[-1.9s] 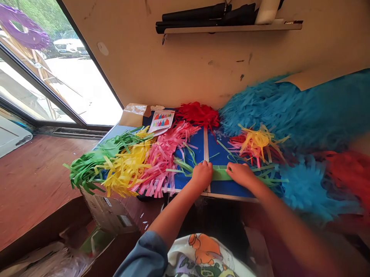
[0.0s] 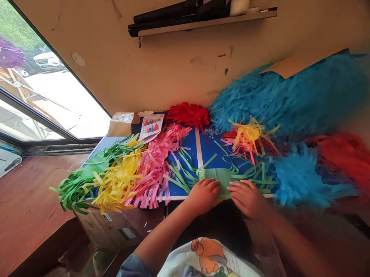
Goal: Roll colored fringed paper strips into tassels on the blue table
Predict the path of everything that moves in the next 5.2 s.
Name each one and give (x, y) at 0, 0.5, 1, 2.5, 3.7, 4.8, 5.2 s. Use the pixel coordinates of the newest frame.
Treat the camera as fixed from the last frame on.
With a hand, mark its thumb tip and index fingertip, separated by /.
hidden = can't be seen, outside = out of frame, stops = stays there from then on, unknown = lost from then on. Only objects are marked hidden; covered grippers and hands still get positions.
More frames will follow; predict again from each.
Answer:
green fringed paper strip: (224, 181) (219, 178) (216, 181) (214, 175) (214, 174) (214, 172) (211, 172)
left hand: (222, 202)/(221, 186) (217, 200)/(214, 183) (213, 197)/(210, 193) (202, 170)/(196, 165) (203, 172)/(200, 171) (200, 170)/(200, 168) (196, 170)/(197, 168)
right hand: (234, 196)/(230, 198) (226, 190)/(222, 190) (225, 191)/(220, 193) (223, 169)/(221, 172) (224, 166)/(224, 169) (224, 164)/(224, 167) (224, 166)/(224, 162)

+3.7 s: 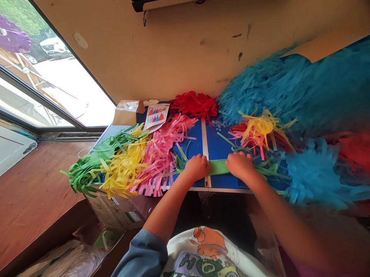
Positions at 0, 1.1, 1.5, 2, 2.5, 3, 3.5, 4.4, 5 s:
green fringed paper strip: (219, 167) (219, 165) (216, 165) (219, 165) (221, 163) (221, 166) (221, 166) (226, 165) (226, 165)
left hand: (207, 164)/(204, 163) (205, 162)/(204, 160) (200, 162)/(202, 160) (214, 164)/(213, 157) (226, 183)/(224, 165) (221, 195)/(216, 166) (219, 202)/(220, 170) (218, 203)/(220, 171) (216, 193)/(214, 166)
right hand: (230, 160)/(229, 162) (230, 157)/(229, 160) (231, 159)/(230, 155) (231, 159)/(230, 156) (230, 159)/(230, 155) (231, 158)/(231, 155) (231, 158)/(230, 154) (231, 175)/(246, 160) (227, 179)/(236, 161)

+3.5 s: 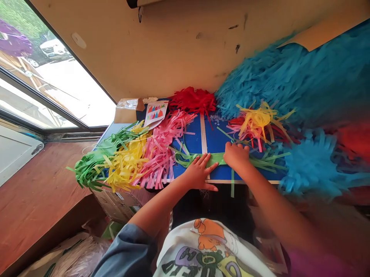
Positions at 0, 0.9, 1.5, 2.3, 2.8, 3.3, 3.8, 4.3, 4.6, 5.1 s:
green fringed paper strip: (219, 159) (224, 158) (224, 158) (232, 158) (229, 157) (227, 161) (226, 161) (223, 162) stops
left hand: (217, 192)/(218, 163) (216, 194)/(219, 164) (214, 185)/(212, 159) (223, 165)/(230, 155) (221, 163)/(226, 157) (222, 172)/(222, 170) (222, 170)/(219, 164) (220, 170)/(217, 168) (216, 164)/(213, 164) (212, 160)/(209, 162)
right hand: (228, 151)/(228, 147) (229, 167)/(243, 152) (225, 171)/(234, 154) (231, 165)/(236, 151) (235, 161)/(231, 163) (233, 166)/(229, 165) (232, 163)/(230, 166) (228, 166)/(227, 168) (230, 161)/(230, 165) (231, 157)/(233, 160)

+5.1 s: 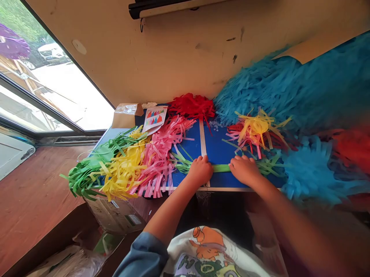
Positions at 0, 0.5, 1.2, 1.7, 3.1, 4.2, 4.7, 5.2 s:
left hand: (212, 167)/(208, 169) (210, 167)/(208, 168) (208, 163)/(206, 161) (224, 178)/(219, 160) (215, 177)/(209, 165) (212, 168)/(212, 168) (211, 164)/(208, 165) (210, 165)/(209, 165)
right hand: (231, 164)/(233, 167) (230, 162)/(232, 166) (230, 162)/(232, 158) (230, 160)/(230, 155) (229, 172)/(224, 167) (225, 167)/(225, 168) (229, 162)/(230, 165) (230, 160)/(230, 164)

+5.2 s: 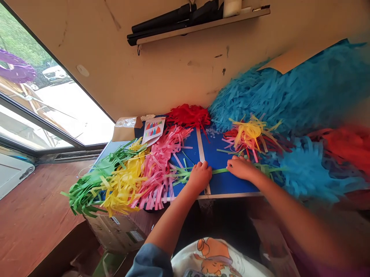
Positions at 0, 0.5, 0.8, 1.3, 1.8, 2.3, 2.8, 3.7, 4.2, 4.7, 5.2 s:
left hand: (210, 172)/(208, 172) (211, 170)/(212, 168) (207, 168)/(214, 167) (235, 188)/(222, 166) (222, 187)/(209, 167) (216, 189)/(207, 171) (206, 179)/(206, 177) (210, 175)/(209, 176) (203, 176)/(203, 178) (200, 178)/(200, 178) (199, 177)/(198, 175)
right hand: (229, 165)/(230, 169) (231, 163)/(231, 158) (240, 160)/(239, 155) (240, 160)/(238, 158) (222, 164)/(220, 154) (225, 173)/(227, 168) (224, 172)/(223, 175) (222, 172)/(222, 175) (229, 171)/(229, 173) (227, 169)/(229, 173) (233, 167)/(227, 163)

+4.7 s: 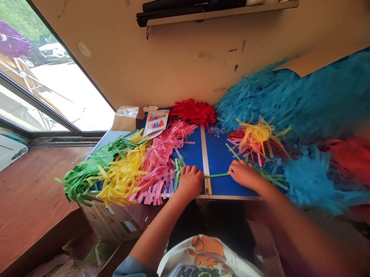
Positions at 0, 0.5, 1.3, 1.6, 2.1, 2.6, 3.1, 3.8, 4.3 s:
left hand: (201, 177)/(201, 177) (201, 176)/(199, 174) (214, 175)/(212, 175) (206, 176)/(206, 178) (203, 177)/(202, 178) (211, 177)/(210, 177) (203, 177)/(202, 177) (202, 174)/(202, 175) (204, 177)/(196, 169)
right hand: (230, 171)/(231, 175) (236, 168)/(230, 165) (234, 169)/(231, 165) (234, 169)/(231, 164) (217, 174)/(215, 172) (218, 177)/(219, 178) (226, 174)/(227, 176) (226, 172)/(233, 173) (230, 170)/(235, 170)

